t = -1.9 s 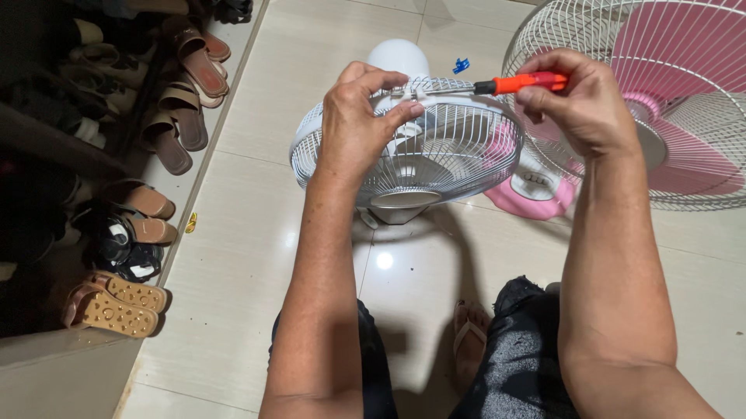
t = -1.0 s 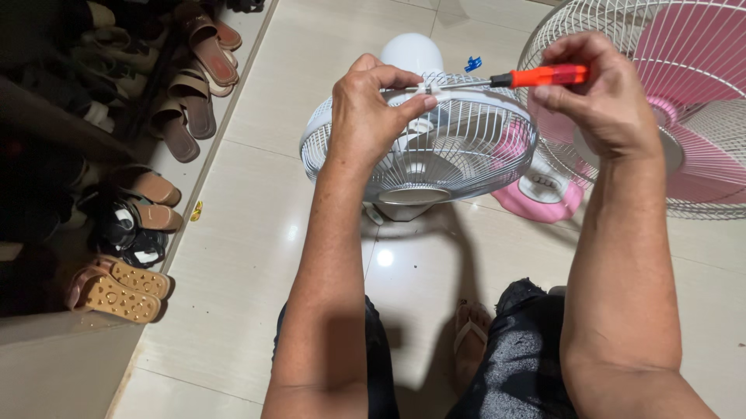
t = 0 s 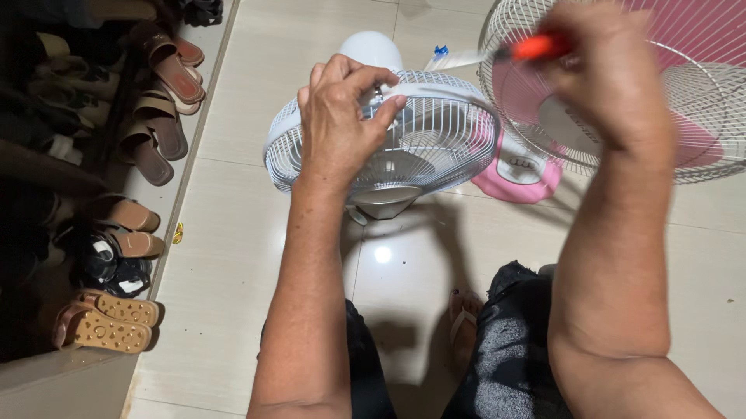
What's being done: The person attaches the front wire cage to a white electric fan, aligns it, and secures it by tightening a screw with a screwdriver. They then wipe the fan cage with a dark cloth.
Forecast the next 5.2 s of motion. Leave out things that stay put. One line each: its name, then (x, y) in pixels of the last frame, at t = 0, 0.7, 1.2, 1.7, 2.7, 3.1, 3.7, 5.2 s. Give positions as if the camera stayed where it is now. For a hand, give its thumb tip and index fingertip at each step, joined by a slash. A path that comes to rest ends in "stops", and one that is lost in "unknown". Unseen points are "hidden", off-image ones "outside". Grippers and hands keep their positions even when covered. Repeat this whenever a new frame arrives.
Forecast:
orange-handled screwdriver: (521, 50) (472, 88) (501, 74) (503, 78) (531, 76) (531, 74) (494, 44) (498, 61)
white electric fan with wire cage: (382, 142) (384, 137) (386, 138) (384, 136) (397, 129) (401, 134) (388, 141) (389, 136)
left hand: (405, 104)/(393, 82) (414, 93)/(410, 79) (418, 94)/(415, 76) (429, 153)/(421, 78) (335, 161)/(283, 101) (340, 164)/(288, 103) (419, 85)/(400, 51) (401, 94)/(395, 75)
right hand: (540, 63)/(540, 36) (465, 106)/(461, 80) (471, 104)/(473, 80) (478, 114)/(482, 93) (500, 92)/(500, 88) (504, 91)/(508, 87) (520, 60)/(523, 42) (546, 35)/(544, 38)

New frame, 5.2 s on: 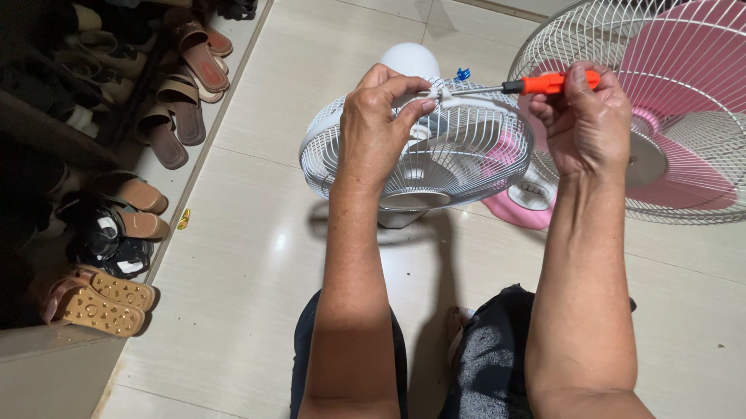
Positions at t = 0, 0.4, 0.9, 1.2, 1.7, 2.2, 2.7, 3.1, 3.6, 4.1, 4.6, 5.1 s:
right hand: (580, 65)/(576, 68) (566, 73)/(566, 78) (564, 71)/(568, 90) (576, 81)/(586, 47) (580, 76)/(568, 98) (592, 74)/(593, 52) (589, 68)/(569, 73) (584, 60)/(568, 95) (593, 76)/(585, 55) (595, 55)/(565, 81) (589, 62)/(577, 68) (573, 62)/(569, 78)

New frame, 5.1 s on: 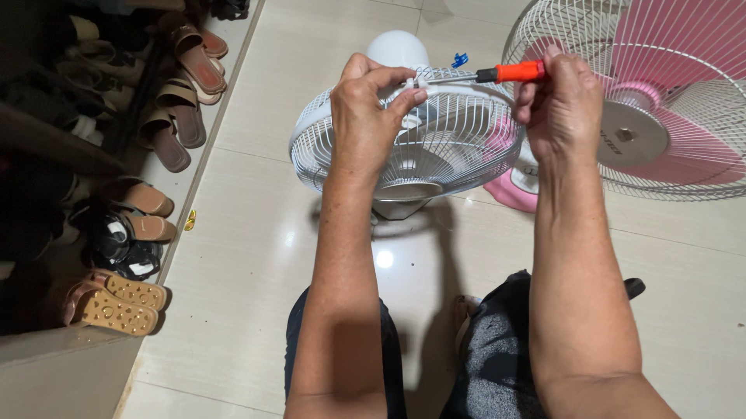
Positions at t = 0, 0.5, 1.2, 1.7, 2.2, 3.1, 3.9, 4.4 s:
left hand: (424, 97)/(412, 75) (388, 100)/(384, 78) (392, 105)/(384, 85) (392, 102)/(385, 84) (396, 105)/(388, 89) (394, 103)/(387, 82) stops
right hand: (552, 46)/(550, 62) (570, 56)/(556, 50) (558, 51)/(546, 73) (573, 56)/(569, 42) (562, 51)/(548, 69) (570, 48)/(554, 63) (557, 47)/(556, 32) (558, 60)/(549, 57)

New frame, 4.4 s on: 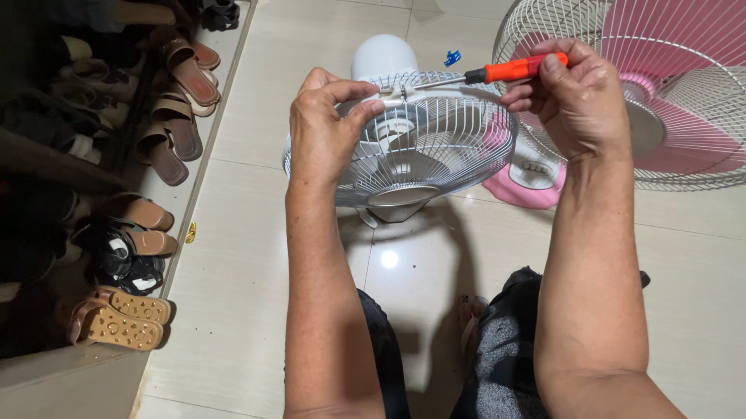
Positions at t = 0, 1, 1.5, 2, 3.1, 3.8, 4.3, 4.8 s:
orange-handled screwdriver: (492, 73) (501, 67) (497, 74) (500, 75) (500, 72) (504, 66) (505, 62) (498, 70)
right hand: (548, 54)/(539, 51) (561, 49)/(562, 38) (551, 38)/(544, 54) (568, 45)/(552, 65) (561, 34)/(546, 52) (562, 31)/(554, 50) (574, 41)/(564, 23) (560, 34)/(541, 55)

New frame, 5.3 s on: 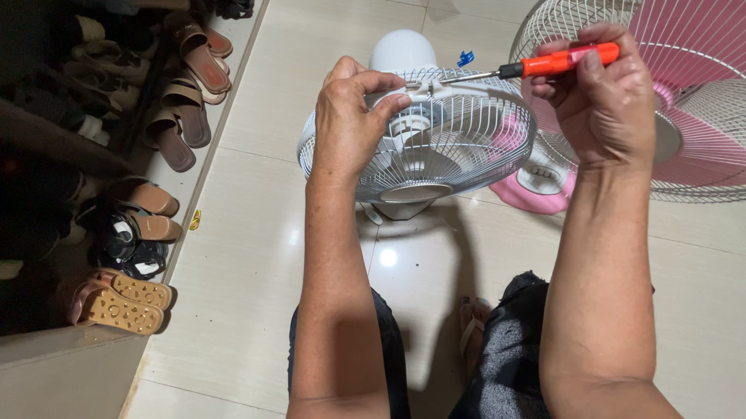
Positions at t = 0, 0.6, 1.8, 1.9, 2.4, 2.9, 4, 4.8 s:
right hand: (591, 50)/(591, 39) (574, 52)/(568, 52) (581, 47)/(576, 40) (581, 47)/(573, 43) (572, 43)/(564, 67) (592, 40)/(590, 19) (580, 41)/(552, 66) (589, 55)/(589, 35)

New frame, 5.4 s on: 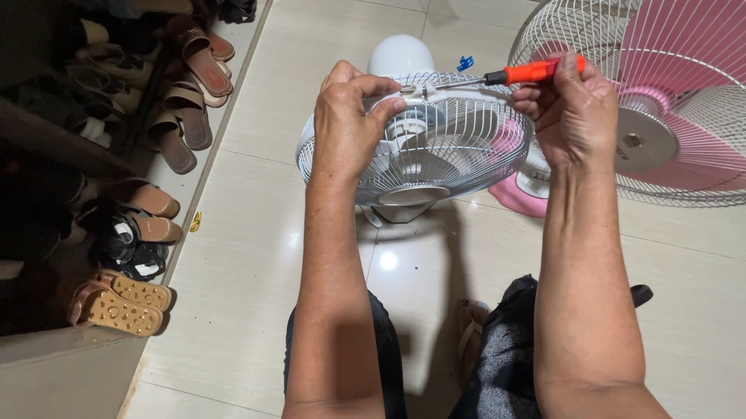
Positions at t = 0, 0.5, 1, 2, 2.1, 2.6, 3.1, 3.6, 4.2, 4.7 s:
right hand: (573, 50)/(551, 66) (574, 44)/(551, 74) (585, 40)/(562, 45) (564, 66)/(567, 50) (565, 63)/(563, 54) (567, 48)/(550, 73) (572, 39)/(562, 79) (595, 39)/(577, 28) (585, 44)/(571, 39) (575, 43)/(554, 64)

